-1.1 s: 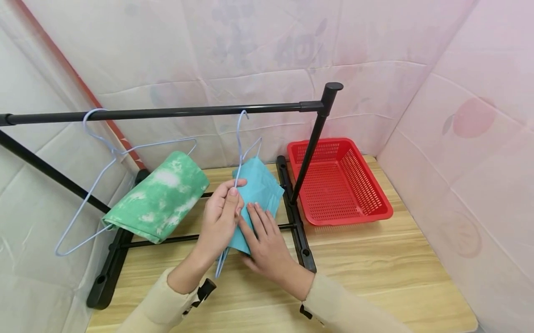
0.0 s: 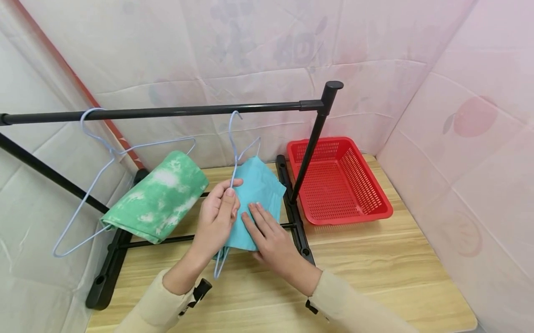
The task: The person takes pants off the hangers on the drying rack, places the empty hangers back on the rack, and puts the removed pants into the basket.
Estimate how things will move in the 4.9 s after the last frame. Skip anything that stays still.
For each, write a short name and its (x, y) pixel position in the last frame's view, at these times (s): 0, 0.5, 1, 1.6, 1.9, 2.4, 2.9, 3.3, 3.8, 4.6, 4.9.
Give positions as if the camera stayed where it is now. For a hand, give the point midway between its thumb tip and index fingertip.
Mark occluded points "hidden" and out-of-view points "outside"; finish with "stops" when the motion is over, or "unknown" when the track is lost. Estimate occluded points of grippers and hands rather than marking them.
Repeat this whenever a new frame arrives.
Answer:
turquoise folded pants: (254, 202) (255, 203) (253, 205) (250, 206) (247, 208) (245, 209) (245, 209) (246, 207) (250, 207) (259, 211) (263, 213)
left hand: (244, 186) (245, 187) (246, 187) (245, 187) (243, 187) (241, 187) (238, 187) stops
right hand: (254, 232) (262, 227) (260, 221) (258, 215) (259, 212) (260, 208) (262, 208) (267, 200) (278, 189) (288, 186) (293, 187)

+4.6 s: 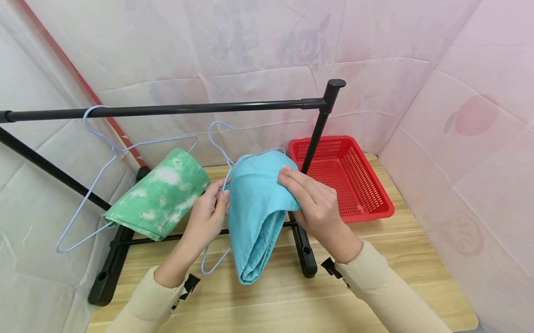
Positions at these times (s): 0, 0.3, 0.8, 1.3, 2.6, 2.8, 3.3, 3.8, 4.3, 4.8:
turquoise folded pants: (260, 209) (264, 211) (274, 215) (287, 215) (349, 212) (356, 206) (350, 193) (345, 181) (338, 174) (329, 165)
right hand: (289, 184) (294, 185) (307, 189) (323, 188) (397, 184) (408, 174) (397, 158) (385, 148) (372, 142) (354, 138)

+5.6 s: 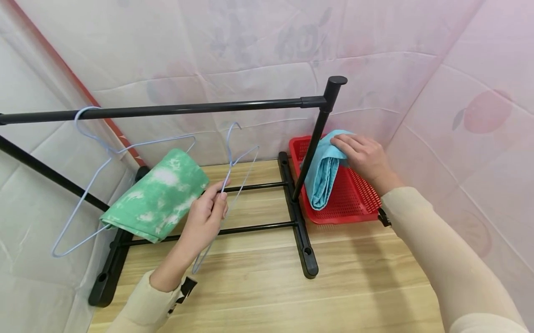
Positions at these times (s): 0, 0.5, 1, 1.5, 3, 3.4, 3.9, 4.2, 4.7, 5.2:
turquoise folded pants: (325, 168) (333, 183) (341, 184) (345, 185) (339, 179) (340, 180) (345, 180) (347, 175) (345, 175) (343, 165)
right hand: (345, 147) (361, 167) (374, 185) (369, 190) (360, 181) (373, 193) (390, 200) (389, 180) (379, 166) (382, 161)

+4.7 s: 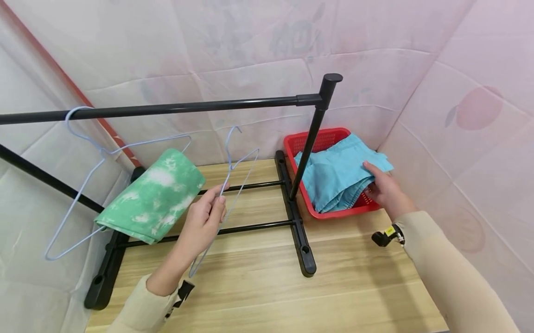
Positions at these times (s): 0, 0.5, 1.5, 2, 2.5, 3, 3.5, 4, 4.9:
right hand: (376, 165) (379, 159) (405, 169) (360, 180) (330, 203) (327, 197) (319, 201) stops

